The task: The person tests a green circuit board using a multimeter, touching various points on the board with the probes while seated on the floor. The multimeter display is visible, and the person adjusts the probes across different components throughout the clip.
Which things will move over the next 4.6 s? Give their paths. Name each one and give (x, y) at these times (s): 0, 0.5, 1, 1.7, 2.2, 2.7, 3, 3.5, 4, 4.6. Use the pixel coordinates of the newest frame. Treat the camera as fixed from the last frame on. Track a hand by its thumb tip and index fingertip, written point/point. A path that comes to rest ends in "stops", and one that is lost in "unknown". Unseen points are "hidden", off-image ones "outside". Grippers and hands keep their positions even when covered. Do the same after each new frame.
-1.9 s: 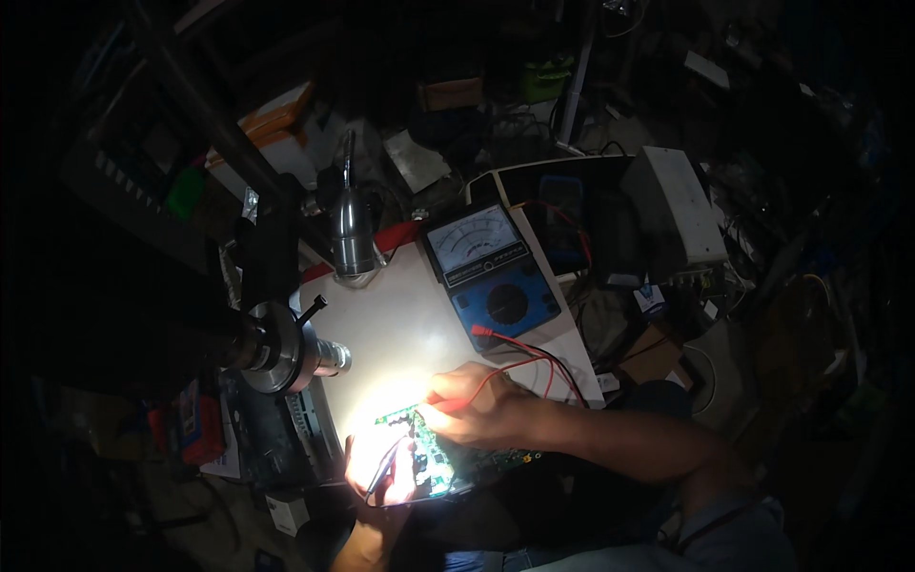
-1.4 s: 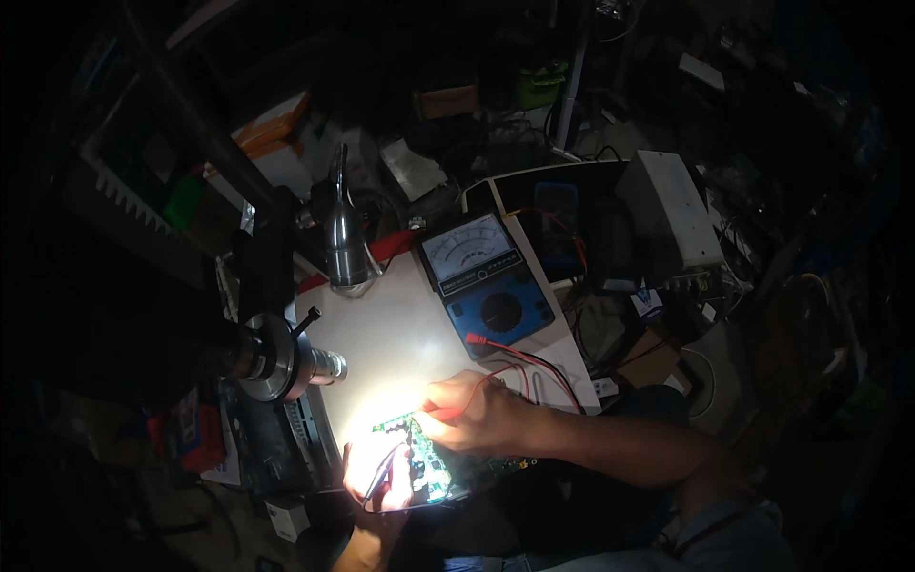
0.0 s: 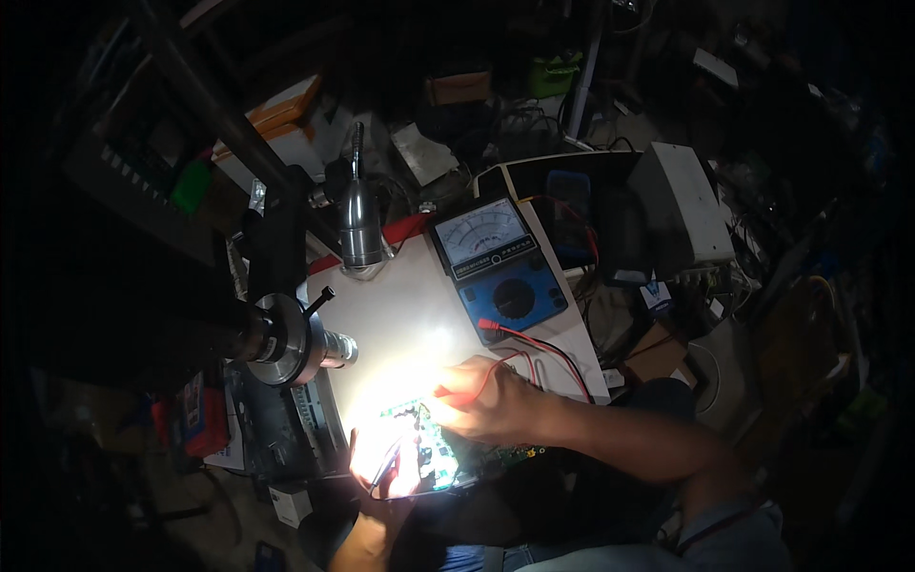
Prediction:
red multimeter probe: (456, 398) (454, 399) (454, 398) (451, 399) (451, 398) (473, 378) (463, 385) (460, 389) stops
right hand: (439, 415)/(450, 402) (436, 414)/(447, 397) (444, 413)/(451, 404) (446, 414)/(450, 407) (444, 412)/(452, 408) (438, 395)/(447, 393) (432, 404)/(436, 404) stops

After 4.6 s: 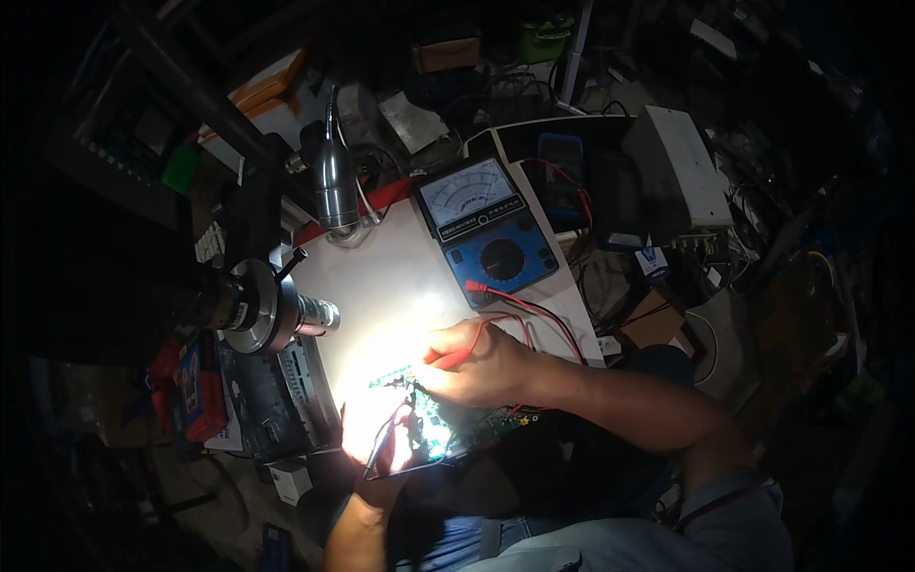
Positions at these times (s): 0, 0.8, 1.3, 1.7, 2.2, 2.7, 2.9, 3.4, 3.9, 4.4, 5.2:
red multimeter probe: (448, 359) (454, 350) (462, 344) (462, 347) (455, 352) (448, 356) (449, 355) (445, 356) (444, 355) (475, 327) (477, 380)
right hand: (422, 377)/(435, 370) (419, 376)/(424, 371) (428, 359)/(438, 359) (427, 361)/(436, 362) (422, 371)/(427, 367) (425, 372)/(434, 365) (426, 371)/(434, 364) (426, 373)/(434, 364) (422, 369)/(432, 364) (440, 353)/(433, 343) (440, 410)/(439, 389)

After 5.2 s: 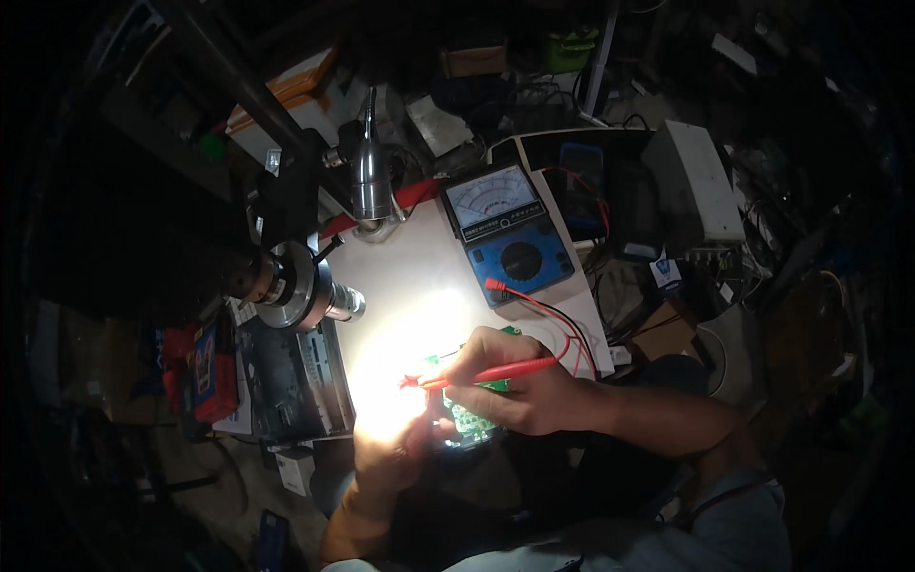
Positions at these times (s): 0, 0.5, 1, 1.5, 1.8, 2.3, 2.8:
red multimeter probe: (489, 375) (498, 372) (490, 385) (464, 405) (478, 417) stops
left hand: (415, 398)/(423, 384) (396, 379)/(420, 371) (402, 389)/(420, 385) (383, 396)/(391, 397) (396, 406)/(414, 404) (394, 413)/(406, 406) (403, 410)/(429, 410)
right hand: (452, 399)/(453, 380) (452, 398)/(452, 378) (447, 403)/(447, 381) (590, 358)/(598, 363) (575, 242)/(579, 235) (568, 271)/(569, 244) (545, 243)/(555, 226)

